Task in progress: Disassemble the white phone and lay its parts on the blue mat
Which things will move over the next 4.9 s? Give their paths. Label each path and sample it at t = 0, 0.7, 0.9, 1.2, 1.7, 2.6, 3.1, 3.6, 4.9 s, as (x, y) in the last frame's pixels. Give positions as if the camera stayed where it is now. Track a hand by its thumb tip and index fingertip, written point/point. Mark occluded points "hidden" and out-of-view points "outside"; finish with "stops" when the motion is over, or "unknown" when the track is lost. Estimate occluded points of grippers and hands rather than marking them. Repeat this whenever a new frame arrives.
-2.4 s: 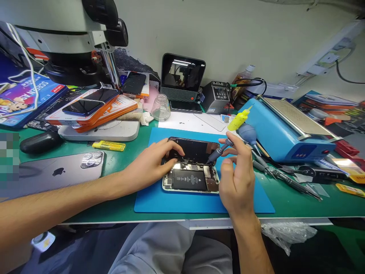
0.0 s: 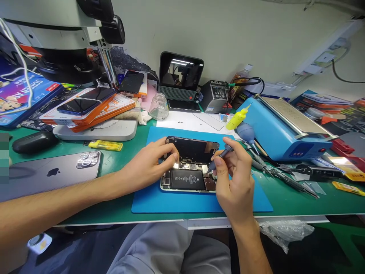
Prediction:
gray precision screwdriver: (220, 157) (219, 159) (218, 158) (220, 158) (224, 158) (213, 161) (250, 164) (224, 168) (214, 168)
left hand: (177, 153)/(174, 165) (177, 153)/(174, 165) (177, 154)/(175, 164) (178, 157)/(179, 165) (179, 163)/(183, 165) (180, 163)/(183, 166) (178, 155)/(178, 163) (174, 153)/(177, 160) (176, 151)/(178, 158)
right hand: (216, 159)/(223, 138) (214, 162)/(219, 141) (216, 162)/(220, 140) (224, 162)/(224, 138) (221, 157)/(234, 137) (210, 164)/(222, 142) (255, 157)/(269, 139) (216, 166)/(209, 166) (215, 167)/(205, 167)

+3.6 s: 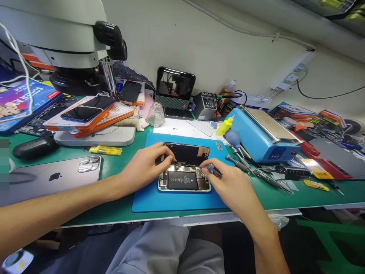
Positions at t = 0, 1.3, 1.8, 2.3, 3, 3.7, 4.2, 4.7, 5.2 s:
gray precision screwdriver: (213, 169) (205, 170) (204, 169) (208, 170) (208, 172) (208, 170) (229, 131) (194, 128) (192, 129)
small metal bracket: hidden hidden hidden hidden hidden hidden (217, 133) (185, 136) (179, 141)
right hand: (207, 167)/(201, 168) (206, 168)/(197, 169) (205, 169)/(198, 169) (206, 170)/(198, 168) (203, 172)/(197, 170) (210, 166)/(202, 164) (220, 128)/(219, 135) (184, 130)/(185, 130) (180, 130)/(182, 132)

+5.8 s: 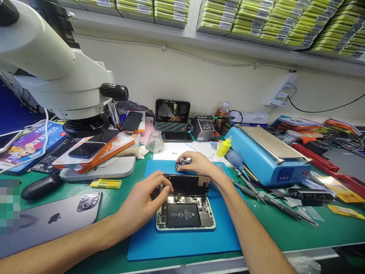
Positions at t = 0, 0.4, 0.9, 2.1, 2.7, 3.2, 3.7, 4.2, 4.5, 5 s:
gray precision screwdriver: (186, 161) (195, 155) (198, 164) (199, 165) (198, 164) (194, 183) (189, 202) (185, 205) (187, 202) (187, 206)
left hand: (169, 185)/(170, 194) (168, 185)/(170, 193) (169, 183)/(169, 192) (181, 164)/(180, 159) (177, 180)/(179, 178) (171, 189)/(175, 175) (170, 188)/(175, 173) (169, 188)/(175, 173) stops
right hand: (175, 165)/(176, 161) (182, 158)/(183, 159) (189, 176)/(197, 177) (190, 175)/(201, 175) (189, 176)/(196, 178) (195, 170)/(193, 170) (187, 204)/(178, 204) (189, 204)/(178, 203) (190, 203)/(179, 201) (193, 204)/(179, 201)

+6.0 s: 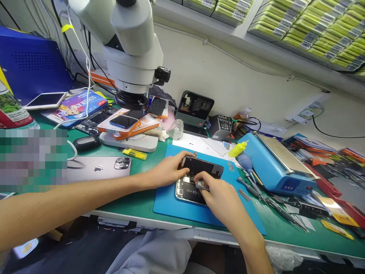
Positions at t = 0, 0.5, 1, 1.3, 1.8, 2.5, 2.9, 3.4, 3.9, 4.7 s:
gray precision screwdriver: (201, 185) (199, 185) (201, 187) (199, 188) (207, 187) (217, 186) (214, 184) (209, 184) (218, 186) (213, 182)

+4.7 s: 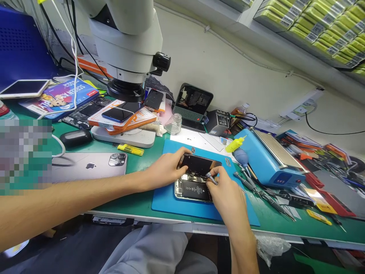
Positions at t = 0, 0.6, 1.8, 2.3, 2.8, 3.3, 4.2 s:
gray precision screwdriver: (211, 177) (236, 181) (228, 182) (228, 181) (228, 181) (228, 181) (226, 179)
black phone screen panel: (200, 165) (201, 166) (166, 156) (166, 155) (163, 153) (162, 156) (165, 153)
left hand: (185, 167)/(192, 155) (186, 167)/(192, 156) (169, 170)/(163, 150) (167, 169)/(162, 153) (162, 165)/(156, 154) (163, 168)/(154, 156) (181, 198)/(188, 167)
right hand: (213, 182)/(211, 178) (230, 177)/(229, 173) (227, 181)/(222, 176) (228, 182)/(221, 177) (228, 181)/(222, 177) (229, 182)/(222, 176) (227, 179)/(219, 173)

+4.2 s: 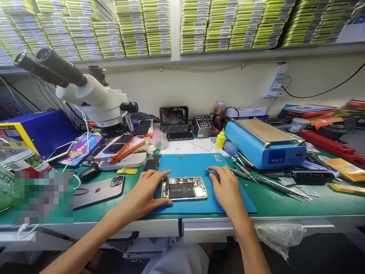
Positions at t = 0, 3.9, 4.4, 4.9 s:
gray precision screwdriver: (213, 173) hidden (224, 182) (224, 182)

